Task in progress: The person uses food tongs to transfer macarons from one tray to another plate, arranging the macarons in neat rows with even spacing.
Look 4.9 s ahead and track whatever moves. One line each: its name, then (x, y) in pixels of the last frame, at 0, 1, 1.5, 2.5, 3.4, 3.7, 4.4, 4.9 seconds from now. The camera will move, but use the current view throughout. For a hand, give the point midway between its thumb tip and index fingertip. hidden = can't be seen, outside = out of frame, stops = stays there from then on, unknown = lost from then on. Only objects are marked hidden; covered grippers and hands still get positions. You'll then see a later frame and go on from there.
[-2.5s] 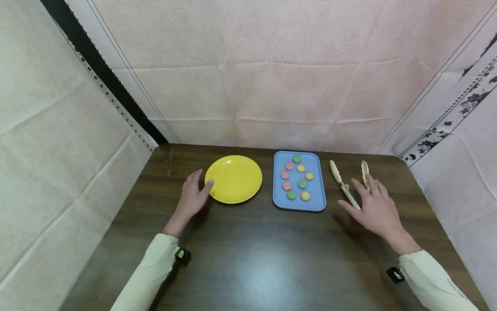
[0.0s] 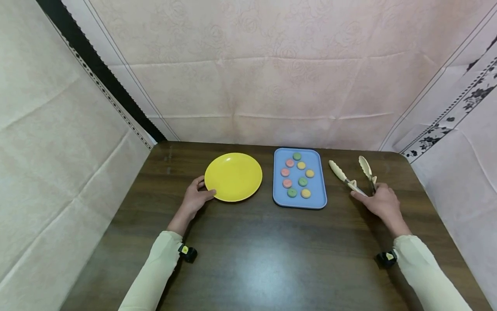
cream food tongs: (363, 182) (364, 182) (355, 186) (344, 200) (342, 198) (337, 188) (301, 163) (272, 159)
yellow macaron: (306, 194) (306, 194) (306, 194) (306, 194) (306, 189) (300, 178) (268, 155) (242, 153)
right hand: (364, 189) (370, 189) (360, 193) (349, 205) (348, 203) (342, 194) (308, 169) (277, 165)

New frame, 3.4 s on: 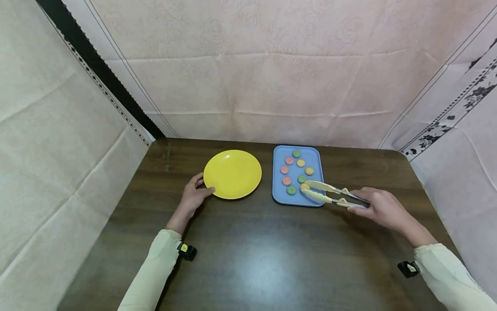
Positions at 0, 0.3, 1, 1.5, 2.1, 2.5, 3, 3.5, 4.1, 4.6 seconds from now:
cream food tongs: (342, 196) (337, 186) (301, 161) (272, 157) (251, 162) (248, 164) (251, 161) (278, 158) (324, 177) (332, 187)
yellow macaron: (305, 187) (300, 176) (268, 152) (242, 151) (224, 158) (223, 161) stops
right hand: (347, 201) (341, 192) (308, 167) (277, 163) (255, 165) (252, 167) (257, 165) (283, 168) (329, 182) (339, 194)

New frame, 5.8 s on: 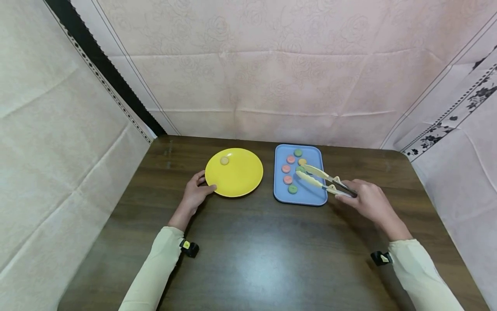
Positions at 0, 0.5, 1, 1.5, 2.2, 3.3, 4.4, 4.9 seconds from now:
cream food tongs: (332, 183) (319, 169) (300, 158) (279, 154) (261, 161) (269, 162) (326, 183) (328, 195)
green macaron: (301, 169) (286, 155) (267, 146) (249, 146) (235, 156) (234, 160) stops
right hand: (336, 190) (324, 175) (304, 164) (283, 160) (266, 165) (273, 166) (331, 190) (333, 201)

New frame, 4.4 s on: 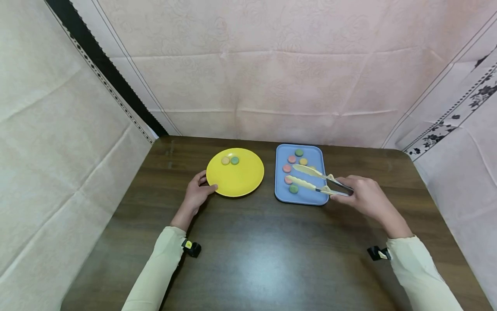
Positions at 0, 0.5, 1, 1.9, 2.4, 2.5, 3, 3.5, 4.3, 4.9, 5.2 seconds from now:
cream food tongs: (327, 183) (328, 195) (328, 197) (320, 181) (305, 165) (301, 163) (284, 158) (274, 159) (270, 161) (290, 159) (305, 164)
green macaron: (294, 189) (294, 189) (294, 188) (286, 169) (271, 155) (267, 154) (253, 151) (247, 154) (244, 158) stops
right hand: (332, 189) (334, 200) (334, 202) (326, 186) (309, 170) (305, 168) (287, 165) (278, 163) (274, 165) (293, 165) (310, 169)

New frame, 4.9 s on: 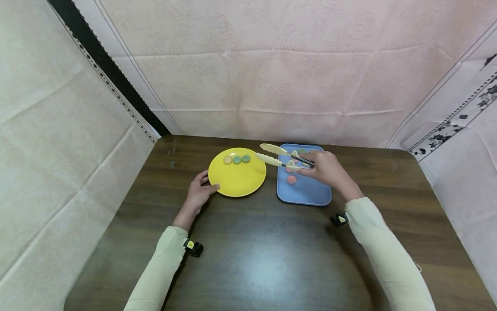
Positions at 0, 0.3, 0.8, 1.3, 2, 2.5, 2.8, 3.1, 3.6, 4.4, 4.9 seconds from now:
cream food tongs: (292, 159) (308, 164) (325, 179) (325, 190) (324, 190) (323, 185) (317, 176) (303, 167) (276, 162) (256, 170) (256, 170)
pink macaron: (291, 180) (291, 180) (291, 180) (291, 180) (292, 179) (291, 173) (283, 165) (269, 159) (245, 156) (228, 166) (227, 169)
right hand: (295, 165) (312, 169) (330, 185) (330, 196) (329, 196) (328, 190) (323, 181) (309, 172) (281, 166) (261, 173) (261, 173)

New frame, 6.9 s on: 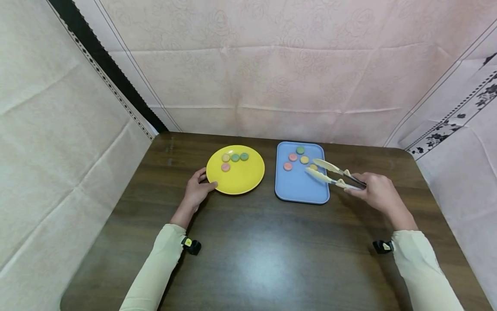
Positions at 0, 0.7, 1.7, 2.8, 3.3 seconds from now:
cream food tongs: (342, 177) (343, 177) (329, 168) (271, 165) (265, 168)
yellow macaron: (313, 168) (312, 167) (295, 155) (241, 160) (238, 164)
right hand: (347, 183) (348, 182) (334, 173) (275, 169) (269, 172)

